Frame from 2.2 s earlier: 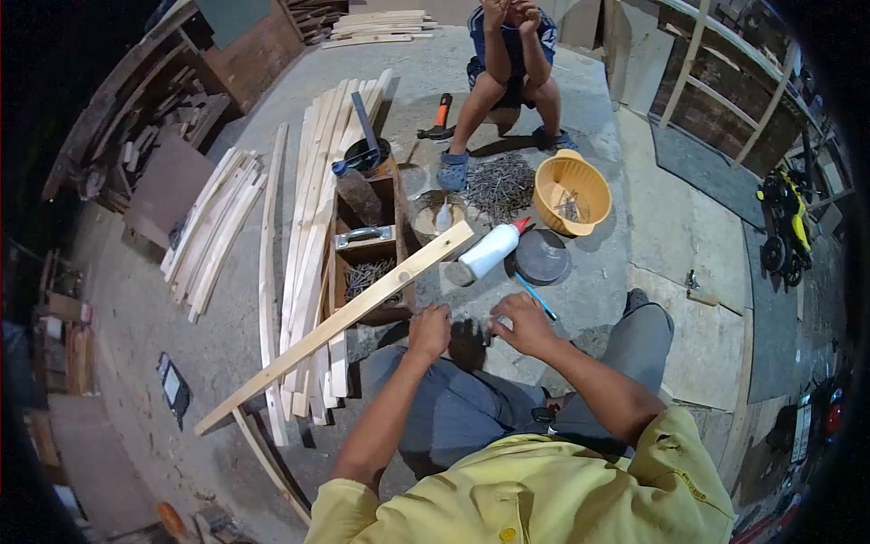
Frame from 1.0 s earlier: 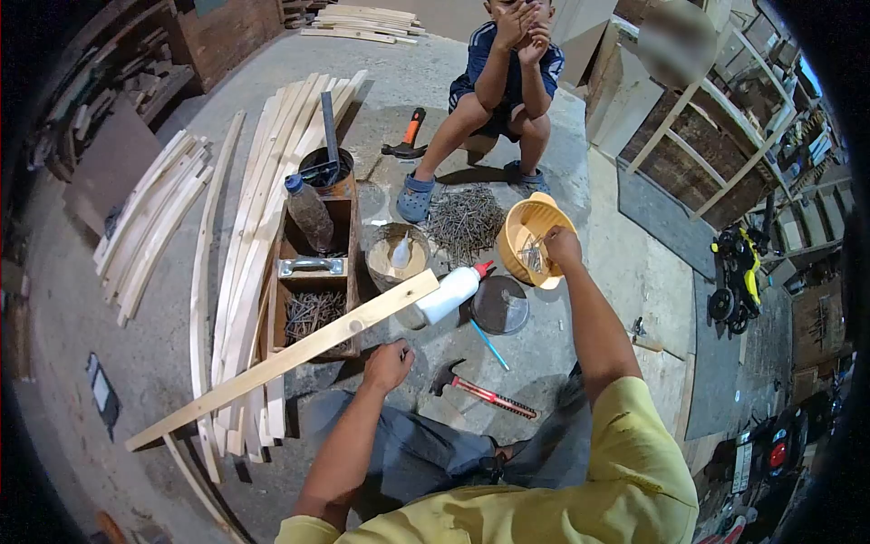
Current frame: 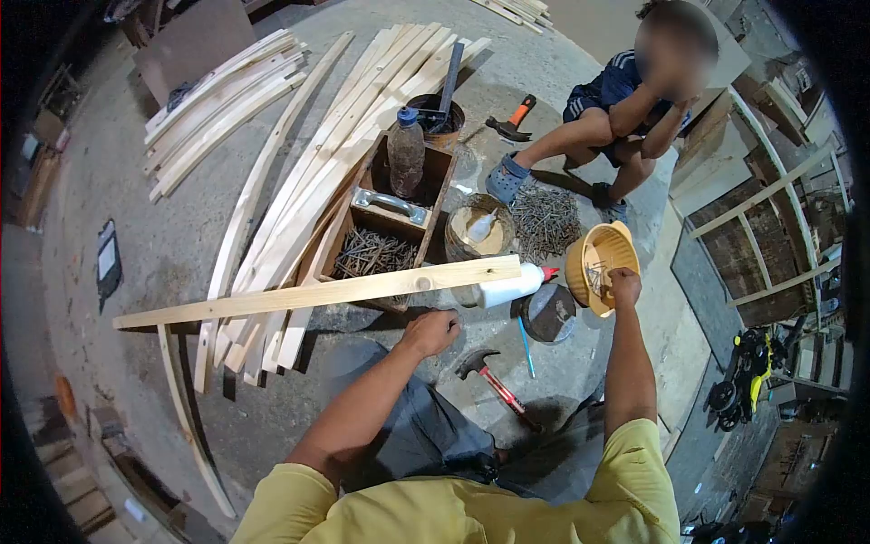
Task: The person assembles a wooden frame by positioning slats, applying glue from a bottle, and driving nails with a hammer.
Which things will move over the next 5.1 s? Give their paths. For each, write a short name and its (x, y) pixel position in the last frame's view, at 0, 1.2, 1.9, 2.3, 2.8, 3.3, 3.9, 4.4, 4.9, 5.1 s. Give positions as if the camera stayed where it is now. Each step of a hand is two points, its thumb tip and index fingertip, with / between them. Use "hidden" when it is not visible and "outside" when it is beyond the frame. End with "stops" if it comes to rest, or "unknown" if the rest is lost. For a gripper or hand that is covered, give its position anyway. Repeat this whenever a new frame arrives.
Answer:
long wooden slat with attached crosspiece: (319, 292) (360, 285) (365, 293) (366, 303) (362, 319) (330, 319) (269, 299) stops
small thin nail: (610, 276) (531, 219) (513, 230) (505, 232) (500, 239) (502, 247) hidden hidden hidden hidden
left hand: (459, 328)/(451, 325) (521, 273)/(522, 274) (518, 268)/(528, 251) (519, 270)/(525, 263) (521, 275)/(525, 280) (515, 271)/(518, 266) (481, 397)/(495, 385) (305, 244)/(289, 228) (256, 208)/(245, 206) (222, 195)/(211, 192)
right hand: (610, 272)/(613, 274) (525, 216)/(524, 223) (514, 215)/(517, 225) (506, 217)/(509, 226) (495, 227)/(501, 237) (496, 242)/(502, 248) (619, 344)/(614, 348) (606, 367)/(598, 370) (593, 365)/(590, 372) (608, 363)/(604, 363)

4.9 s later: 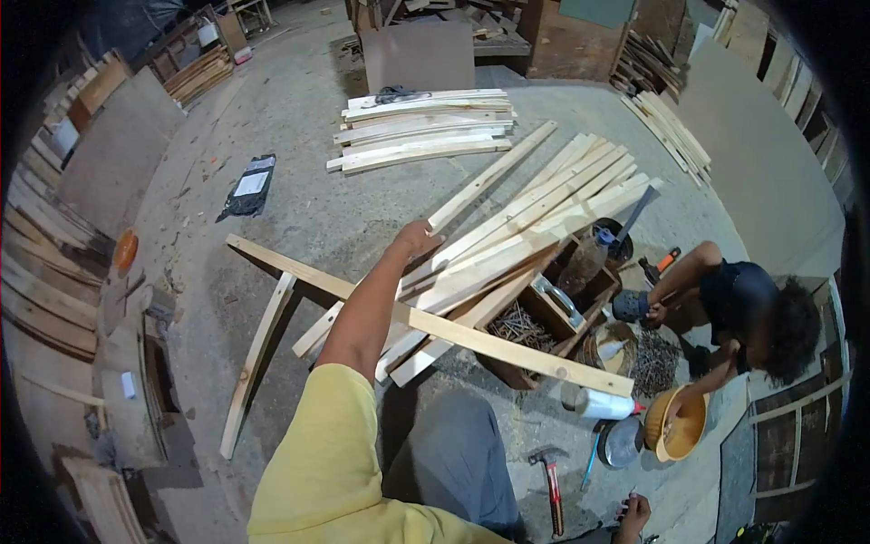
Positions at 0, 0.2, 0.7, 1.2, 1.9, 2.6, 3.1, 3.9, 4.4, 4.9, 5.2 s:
short grooved wooden slat: (426, 154) (426, 154) (432, 153) (438, 163) (477, 215) (644, 413) (603, 416) (610, 480) (625, 495) outside hidden
left hand: (443, 240)/(428, 231) (409, 209)/(398, 199) (376, 170)/(362, 154) (382, 189)/(368, 179) (393, 310)/(411, 334) (604, 443)/(613, 429) (640, 441)/(646, 390) (570, 537)/(609, 527) (572, 487)/(601, 455) (547, 493)/(548, 483) (587, 402)/(611, 374)
right hand: (635, 495)/(629, 500) (649, 497)/(645, 497) (652, 519)/(650, 523) outside (656, 486)/(656, 483) (625, 519)/(622, 497) (592, 519)/(624, 504) (666, 511)/(699, 509) outside/(714, 532) unknown

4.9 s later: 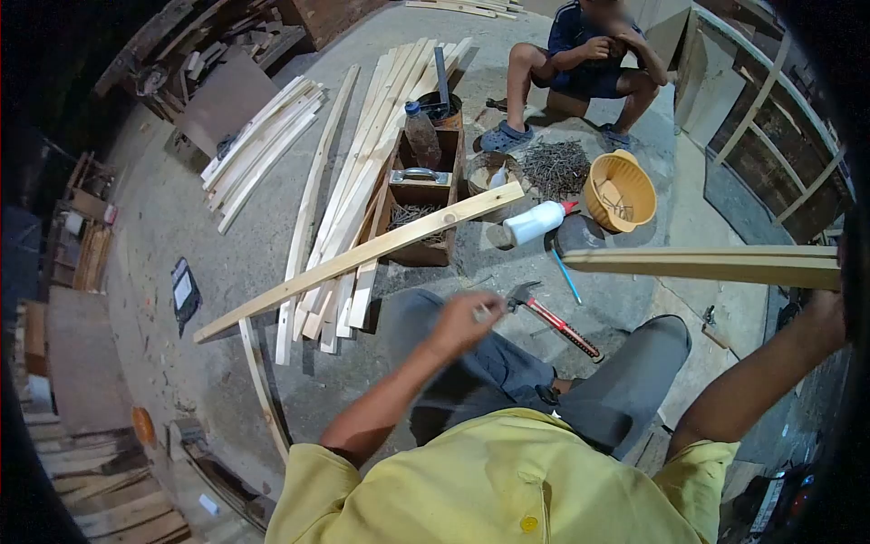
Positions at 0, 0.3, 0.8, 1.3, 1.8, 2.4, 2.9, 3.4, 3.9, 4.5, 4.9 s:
short grooved wooden slat: (720, 265) (801, 256) (748, 205) (734, 273) (636, 111) (566, 70) (545, 64) (548, 74) (544, 89) (537, 103) (557, 94)
left hand: (503, 312)/(501, 305) (481, 222)/(474, 185) (476, 213)/(477, 197) (483, 212)/(483, 202) (487, 210)/(481, 201) (487, 215)/(478, 207) (490, 216)/(481, 206) (485, 222)/(498, 199) (481, 222)/(497, 200) (484, 222)/(500, 199) (495, 208)/(492, 199)

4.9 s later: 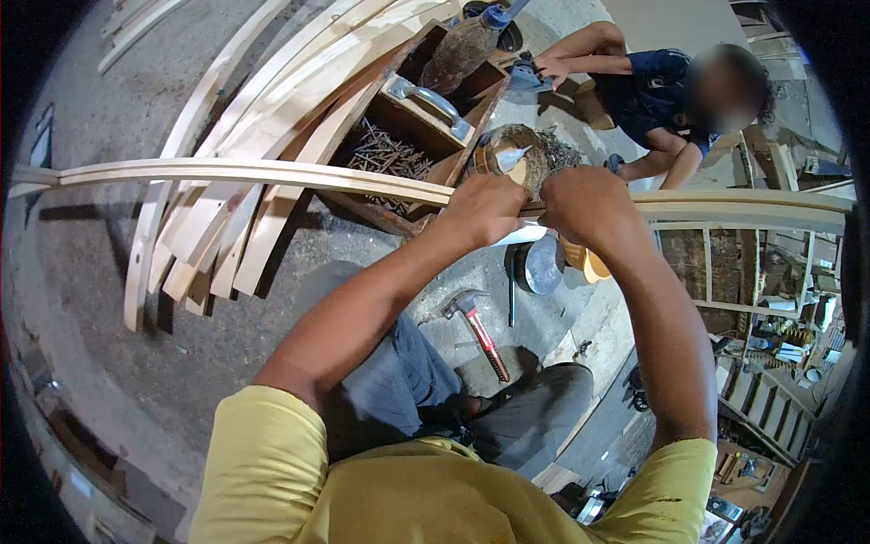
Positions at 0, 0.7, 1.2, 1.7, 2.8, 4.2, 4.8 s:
long wooden slat with attached crosspiece: (279, 173) (314, 168) (343, 163) (352, 170) (358, 170) (351, 172) (259, 195)
short grooved wooden slat: (707, 207) (673, 214) (648, 235) (636, 238) (644, 237) (694, 284) (658, 382)
left hand: (524, 225)/(518, 205) (520, 222)/(519, 205) (511, 215)/(520, 194) (503, 214)/(509, 203) (505, 213)/(511, 201) (506, 211)/(505, 206) (511, 219)/(503, 196)
right hand: (555, 214)/(564, 205) (555, 244)/(569, 222) (529, 227)/(530, 210) (529, 224)/(525, 207) (528, 226)/(526, 209) (570, 243)/(578, 227) (590, 330)/(598, 322)

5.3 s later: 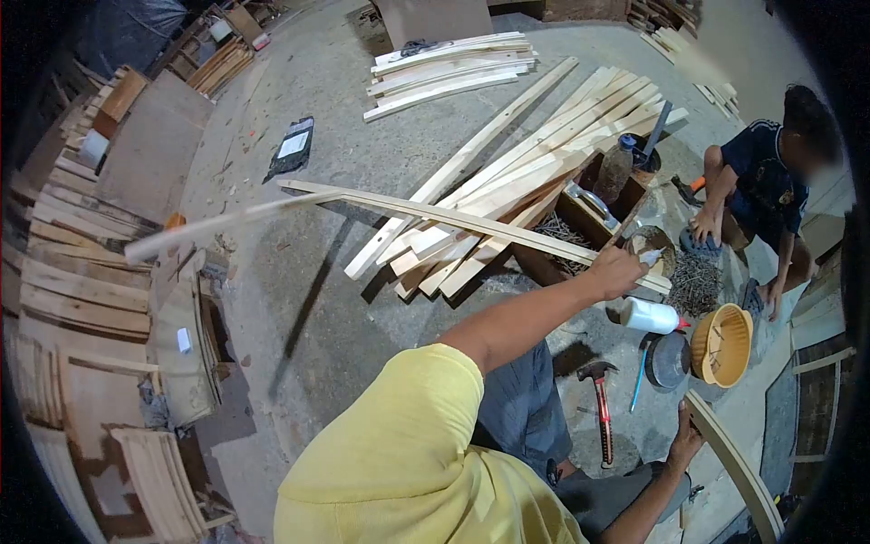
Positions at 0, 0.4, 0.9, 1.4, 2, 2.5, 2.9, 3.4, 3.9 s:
long wooden slat with attached crosspiece: (476, 223) (478, 234) (515, 244) stops
short grooved wooden slat: (738, 466) (739, 479) (666, 537) (655, 446) (451, 249) (600, 243) (718, 346) (714, 340) (763, 336)
white glue bottle with red nozzle: (651, 317) (651, 317) (651, 317) (651, 317) (659, 321) (780, 391) (769, 394) (752, 395) hidden
left hand: (634, 285)/(635, 273) (630, 282)/(639, 272) (675, 374)/(661, 394) (617, 266)/(633, 293) (137, 20)/(169, 6) outside (760, 237)/(736, 234) (755, 280)/(735, 270) (775, 371)/(777, 337)
right hand: (683, 406)/(695, 400) (680, 408)/(690, 404) (676, 403)/(689, 386) (654, 376)/(669, 351) (653, 337)/(653, 309) (787, 382)/(800, 377) (787, 395)/(800, 378) (770, 373)/(789, 369) unknown

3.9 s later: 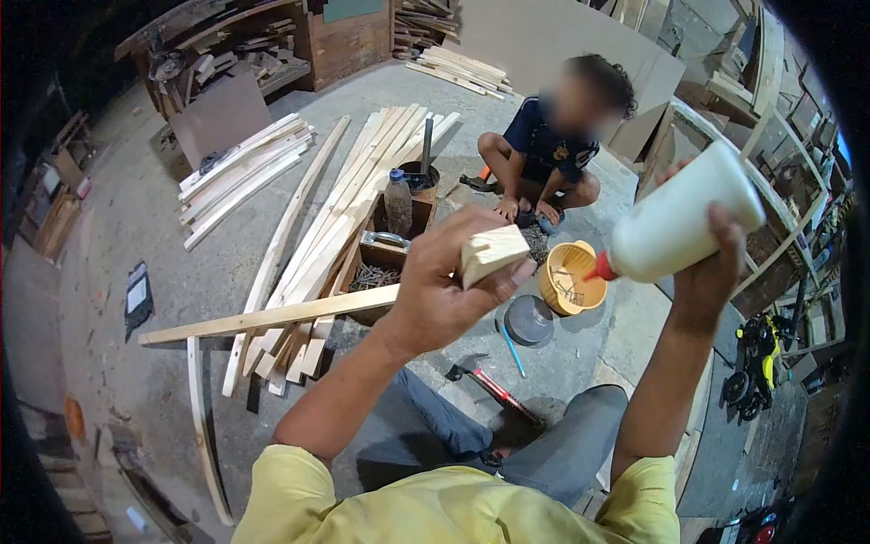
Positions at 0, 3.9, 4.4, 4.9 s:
short grooved wooden slat: (492, 258) (536, 262) stops
white glue bottle with red nozzle: (682, 218) hidden (650, 134) (641, 140)
left hand: (523, 271)/(511, 249) (562, 277)/(554, 257) stops

